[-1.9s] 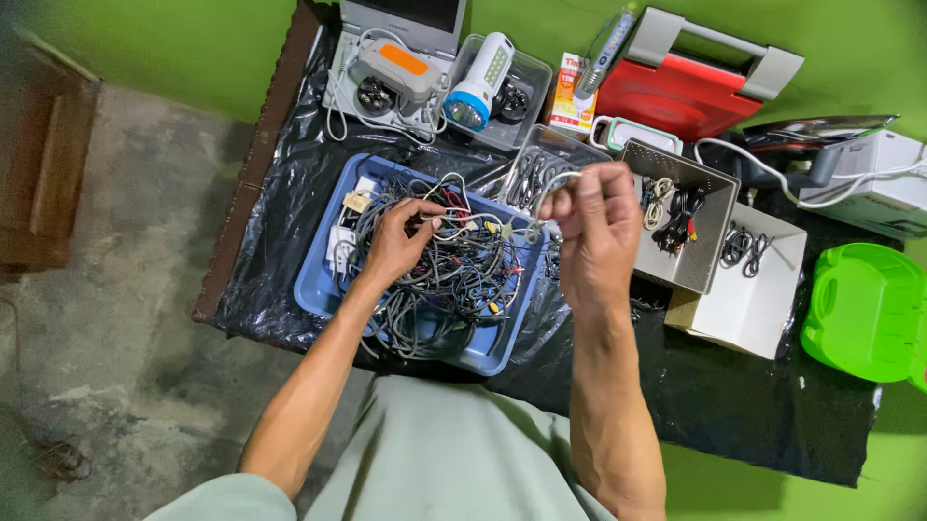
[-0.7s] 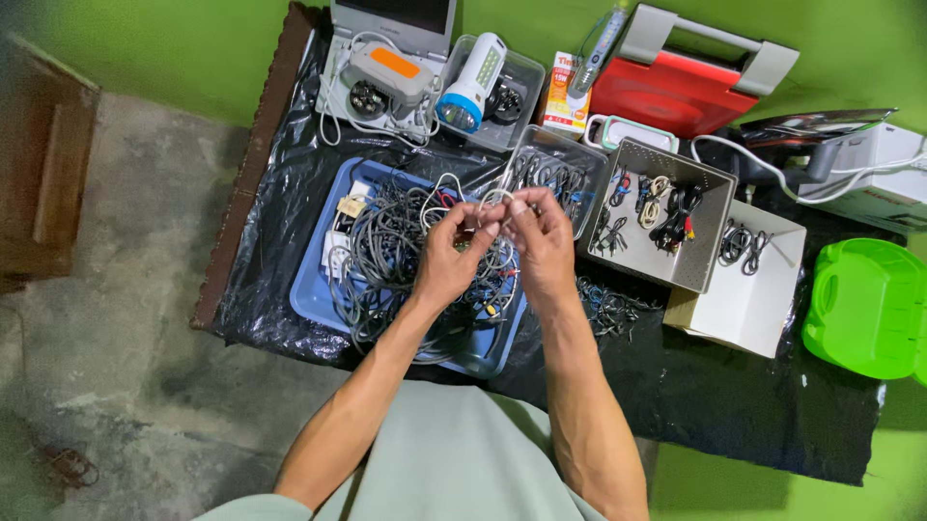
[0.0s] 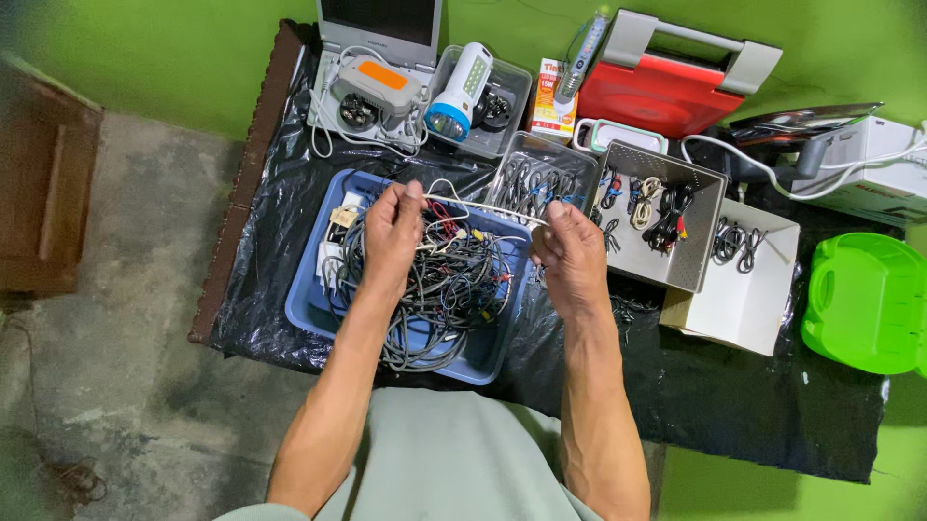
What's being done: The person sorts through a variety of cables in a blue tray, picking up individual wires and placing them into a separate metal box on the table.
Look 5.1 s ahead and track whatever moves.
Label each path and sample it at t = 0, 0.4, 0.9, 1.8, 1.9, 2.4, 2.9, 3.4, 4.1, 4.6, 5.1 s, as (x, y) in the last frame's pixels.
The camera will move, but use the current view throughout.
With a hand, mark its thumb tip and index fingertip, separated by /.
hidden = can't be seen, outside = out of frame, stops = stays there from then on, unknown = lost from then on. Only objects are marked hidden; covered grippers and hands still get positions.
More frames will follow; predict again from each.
thin off-white cable: (452, 203) (455, 216) (455, 197) (477, 222) (470, 222) (470, 209) (475, 227) (469, 206) (470, 208) (463, 214) (459, 214)
left hand: (417, 186)/(422, 208) (489, 227)/(490, 225) (456, 193)/(472, 196) (485, 228)/(498, 227) (477, 226)/(492, 229) (480, 213)/(500, 225) (448, 198)/(467, 205) (477, 215)/(495, 221) (462, 200)/(480, 205) (445, 190)/(462, 186) (438, 192)/(451, 188)
right hand: (559, 206)/(556, 233) (511, 218)/(498, 232) (494, 230)/(496, 247) (573, 217)/(558, 208) (581, 215)/(570, 214) (597, 227)/(585, 227) (573, 227)/(562, 228) (523, 225)/(523, 229) (509, 241)/(510, 248) (505, 254)/(510, 264) (500, 252)/(505, 262)

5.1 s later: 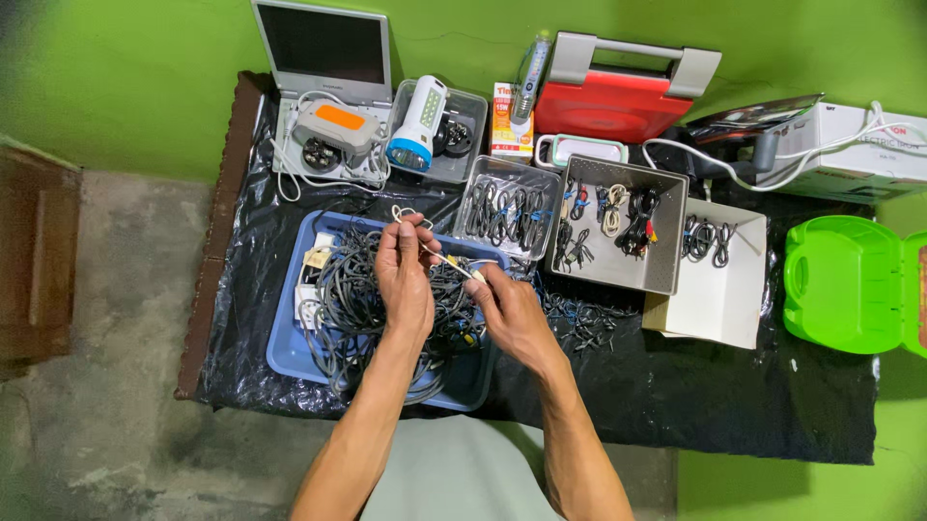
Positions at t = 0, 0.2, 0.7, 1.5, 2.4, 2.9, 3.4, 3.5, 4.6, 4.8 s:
thin off-white cable: (429, 246) (430, 249) (442, 260) (452, 283) (428, 230) (504, 278) (510, 293) (510, 289) (483, 279) (487, 282)
left hand: (406, 227)/(419, 221) (407, 229)/(416, 216) (481, 269)/(475, 262) (499, 280)/(497, 288) (388, 220)/(402, 237) (501, 288)/(492, 296) (496, 295)/(482, 306) (489, 289)/(476, 303) (467, 263)/(469, 281) (467, 262)/(469, 280)
right hand: (471, 280)/(478, 289) (478, 273)/(478, 283) (505, 264)/(495, 282) (532, 257)/(509, 274) (491, 274)/(480, 293) (540, 247)/(511, 251) (599, 248)/(564, 255) (609, 251)/(571, 256) (527, 257)/(508, 265) (526, 263)/(507, 260)

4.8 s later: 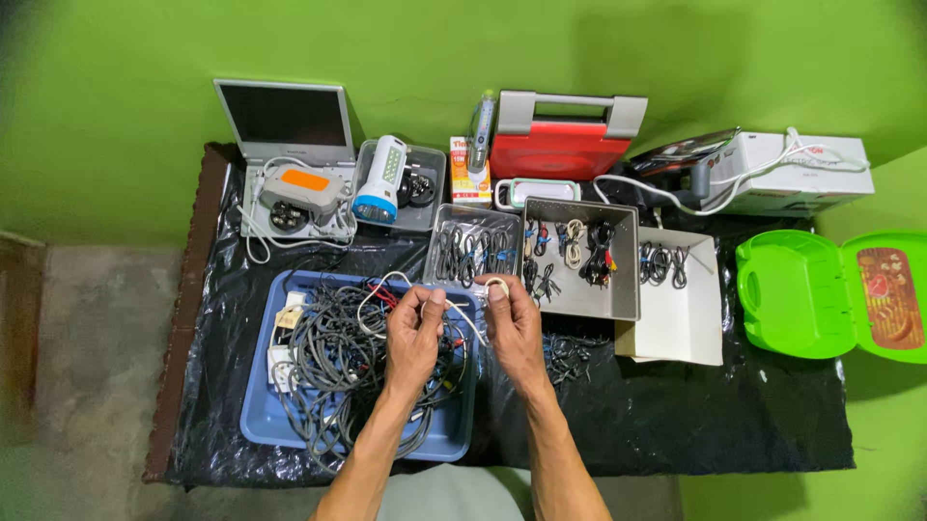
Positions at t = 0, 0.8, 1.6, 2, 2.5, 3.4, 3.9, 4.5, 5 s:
thin off-white cable: (461, 311) (464, 296) (480, 278) (488, 282) (503, 296) (501, 295) (480, 290) (506, 286) (548, 287)
left hand: (439, 294)/(444, 311) (447, 284)/(456, 299) (464, 285)/(474, 286) (469, 281)/(480, 270) (491, 304)/(485, 299) (406, 276)/(410, 298) (423, 259)/(434, 275) (473, 292)/(475, 312) (487, 318)/(480, 326)
right hand: (495, 289)/(477, 288) (485, 289)/(471, 297) (504, 282)/(494, 299) (482, 289)/(471, 287) (520, 262)/(502, 281) (563, 249)/(546, 265) (464, 301)/(469, 304) (517, 266)/(499, 276) (557, 255)/(544, 256)

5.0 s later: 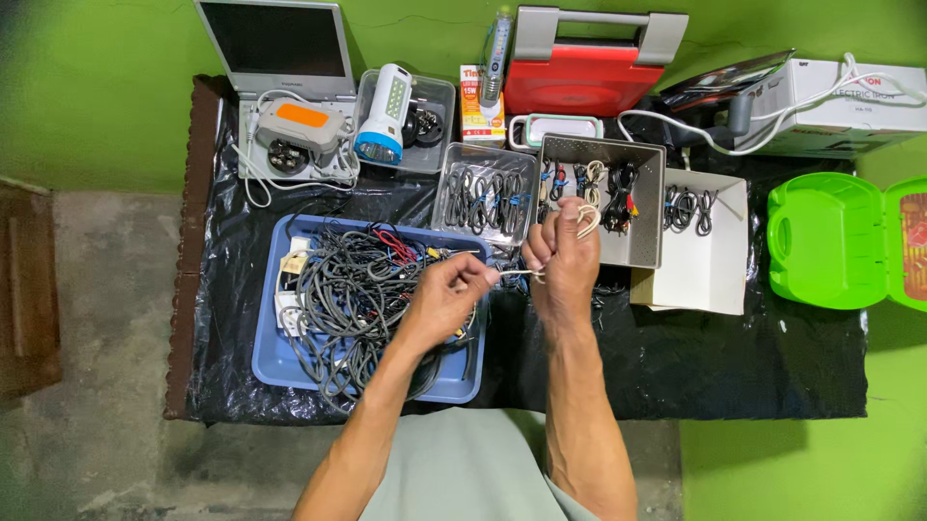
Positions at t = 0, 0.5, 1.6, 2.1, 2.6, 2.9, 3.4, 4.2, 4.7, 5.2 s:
thin off-white cable: (562, 243) (510, 247) (540, 249) (538, 261) (510, 266) (522, 255) (511, 261) (494, 263) (473, 256) (477, 263)
left hand: (495, 276)/(488, 285) (461, 232)/(460, 234) (504, 271)/(504, 262) (481, 260)/(470, 246) (501, 257)/(489, 248) (502, 252)/(496, 245) (515, 276)/(509, 249) (497, 277)/(500, 262) (479, 253)/(482, 238) (485, 263)/(482, 241)
right hand: (574, 208)/(559, 210) (482, 249)/(487, 245) (566, 214)/(546, 229) (576, 211)/(535, 234) (539, 223)/(505, 245) (510, 235)/(491, 237) (543, 230)/(508, 246) (506, 237)/(503, 243) (493, 242)/(492, 237) (504, 259)/(496, 246)

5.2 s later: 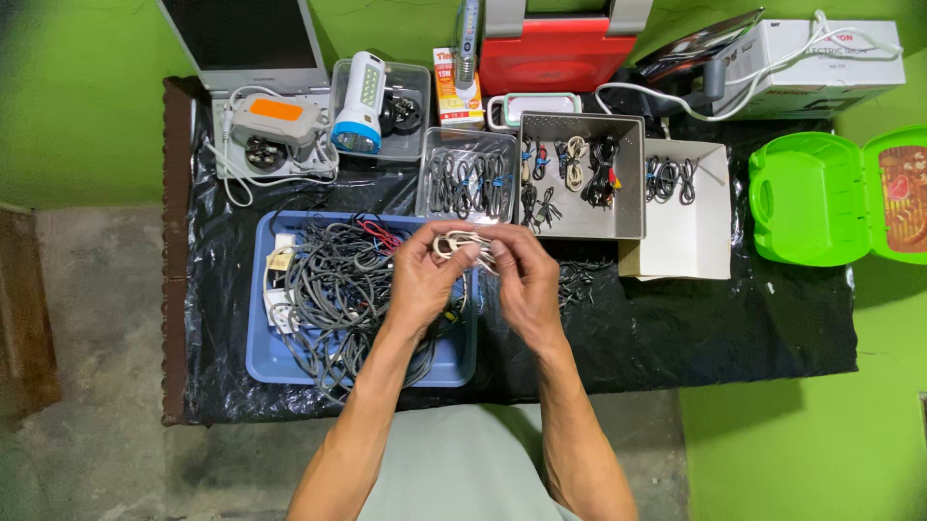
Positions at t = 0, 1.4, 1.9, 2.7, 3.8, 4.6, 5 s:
thin off-white cable: (468, 249) (558, 243) (520, 234) (501, 237) (552, 255) (531, 230) (530, 238)
black twist tie: hidden hidden hidden hidden hidden (531, 243) (551, 247)
left hand: (475, 248)/(471, 227) (556, 247)/(549, 238) (519, 239)/(507, 236) (498, 239)/(489, 236) (550, 256)/(540, 250) (522, 232)/(526, 223) (520, 239)/(523, 229)
right hand: (493, 242)/(485, 231) (564, 250)/(559, 232) (584, 224)/(572, 216) (508, 257)/(500, 249) (565, 246)/(543, 237) (532, 260)/(521, 258) (567, 261)/(567, 255)

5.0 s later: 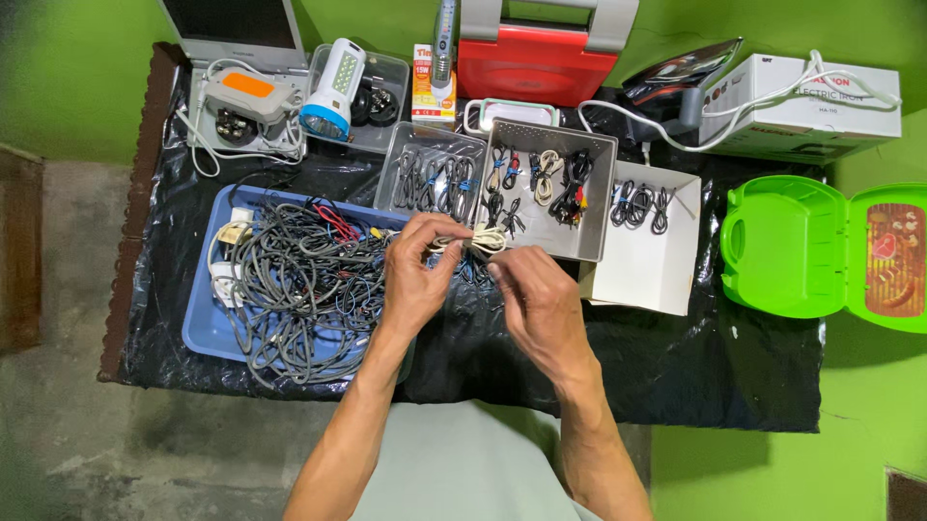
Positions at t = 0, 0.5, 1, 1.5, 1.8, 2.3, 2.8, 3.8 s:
thin off-white cable: (469, 242) (482, 272) (483, 259) (452, 223) (453, 225) (466, 265) (467, 232) (472, 238)
black twist tie: (479, 252) (494, 259) (483, 253) (454, 237) (456, 240) (475, 262) (468, 235) (475, 240)
left hand: (459, 242)/(462, 232) (470, 275)/(475, 267) (475, 260)/(476, 251) (447, 224)/(444, 217) (446, 227)/(445, 219) (459, 262)/(463, 257) (456, 236)/(456, 227) (469, 246)/(459, 240)
right hand: (493, 268)/(494, 262) (514, 234)/(514, 242) (490, 241)/(492, 248) (463, 262)/(455, 274) (472, 263)/(469, 267) (494, 251)/(497, 249) (479, 245)/(469, 251) (483, 248)/(489, 242)

